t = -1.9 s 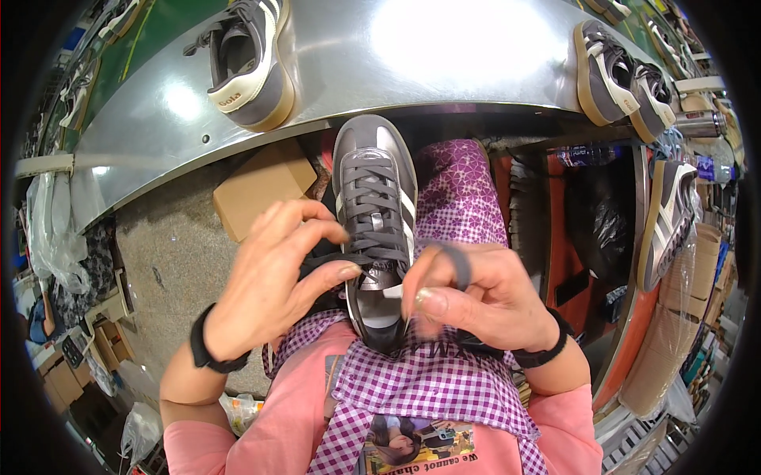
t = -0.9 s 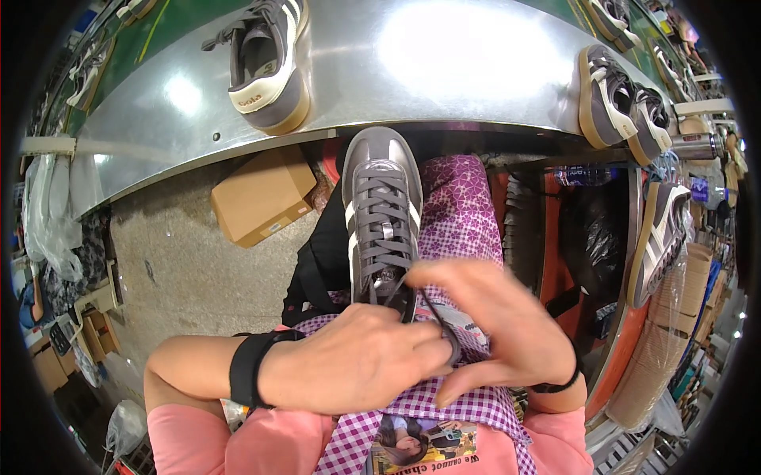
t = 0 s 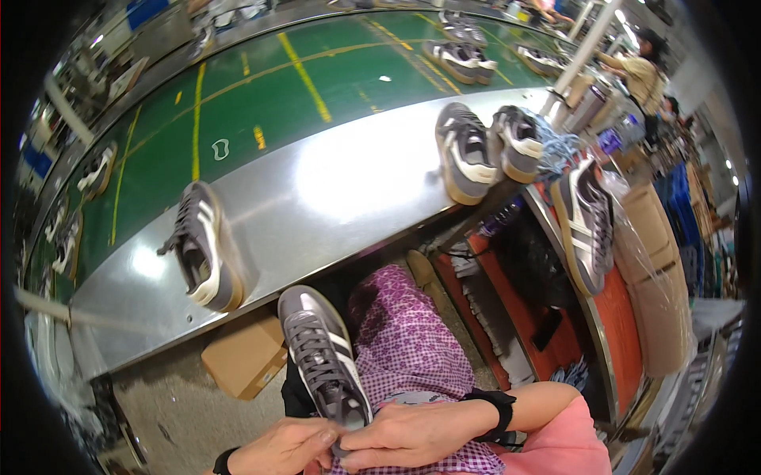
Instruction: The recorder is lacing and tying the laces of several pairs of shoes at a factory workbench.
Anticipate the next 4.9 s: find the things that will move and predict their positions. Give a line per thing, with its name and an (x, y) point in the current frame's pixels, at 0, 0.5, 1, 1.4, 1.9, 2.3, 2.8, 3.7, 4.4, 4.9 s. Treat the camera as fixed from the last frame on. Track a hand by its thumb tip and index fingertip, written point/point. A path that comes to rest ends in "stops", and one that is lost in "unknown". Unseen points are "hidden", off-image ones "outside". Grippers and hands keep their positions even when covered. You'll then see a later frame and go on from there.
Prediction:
grey sneaker with white stripes: (323, 356) (317, 357) (319, 350) (358, 345) (339, 224) (267, 233) (246, 95) (314, 78) stops
grey sneaker with white stripes: (204, 247) (204, 247) (200, 242) (236, 240) (230, 243) (216, 239) (217, 109) (296, 89) stops
left hand: (332, 434)/(337, 422) (316, 402)/(308, 397) (216, 290)/(202, 249) (256, 313)/(253, 272) (252, 319)/(245, 264) (269, 312)/(253, 277) (240, 126)/(231, 92) (176, 316)/(156, 302) (104, 326)/(94, 327) (106, 326)/(94, 326)
right hand: (353, 455)/(357, 449) (339, 382)/(346, 369) (358, 391)/(349, 342) (374, 391)/(369, 343) (336, 270)/(336, 217) (343, 317)/(336, 300) (419, 333)/(415, 322) (334, 249)/(324, 237) (205, 288)/(193, 272) (74, 247)/(69, 231)

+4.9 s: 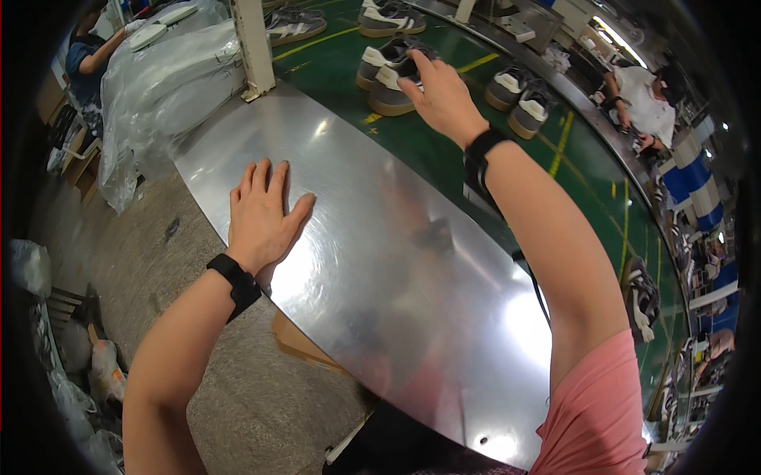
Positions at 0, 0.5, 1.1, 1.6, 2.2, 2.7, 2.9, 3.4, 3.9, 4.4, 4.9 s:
grey sneaker with white stripes: (390, 62) (391, 66) (575, 379) (600, 418) (568, 359) (563, 329) (563, 328) (568, 336) (568, 356) (564, 369) (556, 348)
grey sneaker with white stripes: (402, 88) (430, 91) (598, 404) (602, 427) (588, 441) stops
left hand: (302, 202)/(279, 166) (304, 204)/(278, 168) (274, 180)/(260, 151) (318, 185)/(314, 159) (572, 374)/(557, 351) (556, 346)/(543, 332) (557, 345)/(544, 330) (558, 353)/(547, 339) (567, 370)/(556, 353) (568, 377)/(560, 358) (565, 351)/(571, 326)
right hand: (401, 80)/(415, 57) (370, 69)/(394, 63) (568, 446)/(592, 426) (552, 466)/(582, 448) outside outside outside outside outside (479, 474)/(494, 470) (476, 471)/(500, 458)

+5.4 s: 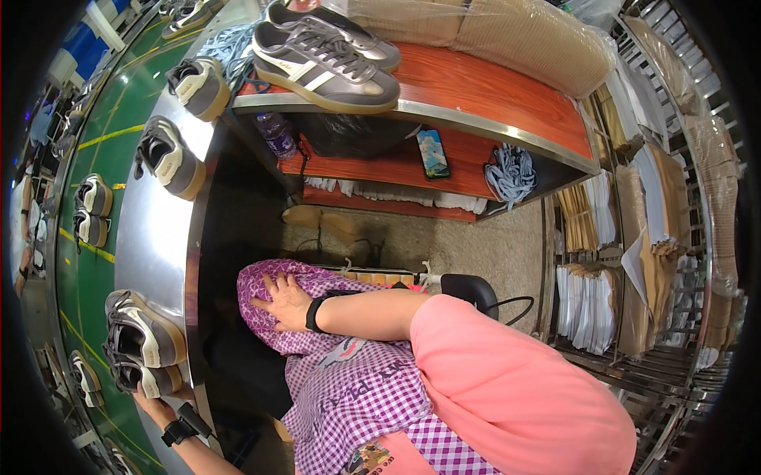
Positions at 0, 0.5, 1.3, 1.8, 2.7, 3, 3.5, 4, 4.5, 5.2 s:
grey sneaker with white stripes: (143, 374) (135, 378) (168, 395) (226, 393) (252, 414) (247, 414) (252, 409) (248, 411) (231, 425) (247, 413)
left hand: (138, 378)/(133, 370) (132, 381)/(128, 374) (168, 398)/(163, 390) (261, 409)/(212, 408) (278, 430)/(253, 423) (241, 428)/(247, 425) (245, 416)/(254, 421) (255, 430)/(257, 435) (260, 469)/(265, 468) (278, 443)/(284, 452)
right hand: (278, 329)/(253, 298) (271, 332)/(248, 306) (273, 330)/(252, 303) (266, 407)/(221, 368) (269, 410)/(245, 397) (248, 390)/(248, 385) (235, 389)/(248, 380) (246, 393)/(254, 387) (242, 396)/(249, 393) (277, 412)/(292, 409)

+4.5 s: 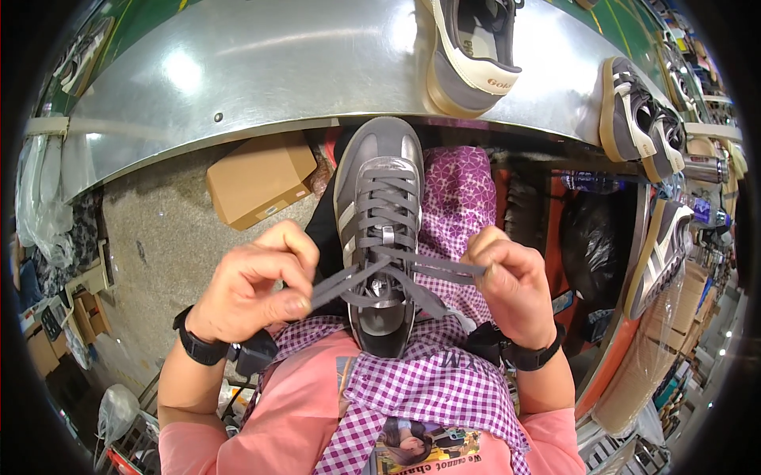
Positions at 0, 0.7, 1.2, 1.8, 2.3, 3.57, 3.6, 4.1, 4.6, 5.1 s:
grey sneaker with white stripes: (380, 235) (382, 235) (382, 235) (383, 238) (382, 243) (377, 250) (376, 251) (387, 236) stops
left hand: (314, 311)/(305, 306) (358, 306)/(331, 306) (353, 323)/(339, 312) (320, 336)/(327, 320) (347, 291)/(348, 270) (332, 281)/(337, 268) (328, 279)/(330, 261) (435, 439)/(450, 418) (364, 283)/(347, 271) (361, 246)/(382, 207)
right hand: (479, 278)/(472, 279) (435, 308)/(433, 318) (441, 312)/(438, 305) (415, 308)/(410, 278) (605, 381)/(602, 356) (443, 345)/(452, 349) (473, 365)/(481, 370) (414, 339)/(399, 331) (426, 332)/(429, 325) (404, 326)/(416, 327)

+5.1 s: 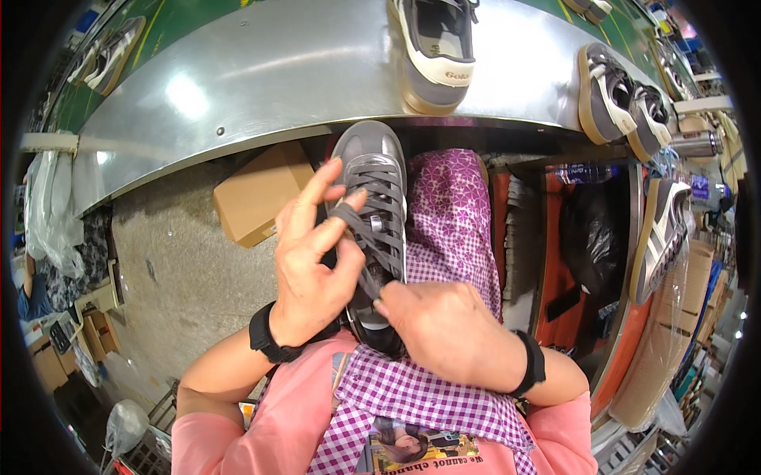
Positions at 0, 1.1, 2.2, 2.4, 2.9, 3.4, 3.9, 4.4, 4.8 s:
grey sneaker with white stripes: (372, 232) (297, 106) (263, 67) stops
grey sneaker with white stripes: (435, 50) (435, 50) (368, 231) stops
left hand: (346, 240)/(362, 203) (282, 130)/(260, 82) (339, 293)/(354, 257) (339, 293)/(356, 258) (361, 253)/(360, 205) (345, 211)/(343, 194) (346, 231)/(348, 212) (347, 256)/(341, 234) (348, 272)/(343, 246)
right hand: (389, 312)/(401, 313) (495, 75)/(499, 59) (395, 291)/(404, 224) (397, 289)/(398, 222) (377, 219)/(381, 203) (378, 209)/(371, 194) (384, 230)/(383, 217) (385, 242)/(401, 216) (384, 234)/(387, 217)

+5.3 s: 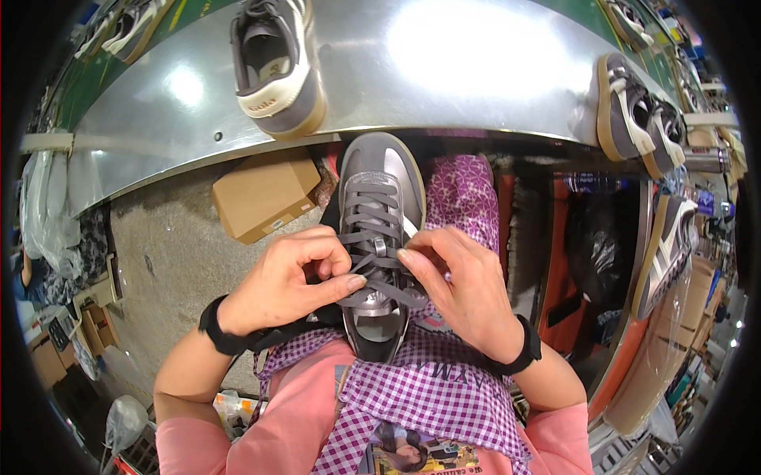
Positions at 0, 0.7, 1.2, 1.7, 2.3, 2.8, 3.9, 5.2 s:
left hand: (355, 303)/(336, 283) (334, 247)/(320, 228) (343, 281)/(330, 273) (366, 292)/(349, 267) (350, 337)/(340, 328) (379, 305)/(373, 284) (348, 295)/(336, 272) (382, 335)/(361, 329)
right hand: (405, 258)/(416, 251) (418, 245)/(422, 242) (428, 254)/(420, 253) (428, 321)/(438, 308) (429, 301)/(435, 290) (426, 294)/(427, 286) (393, 330)/(413, 318) (416, 327)/(415, 308)

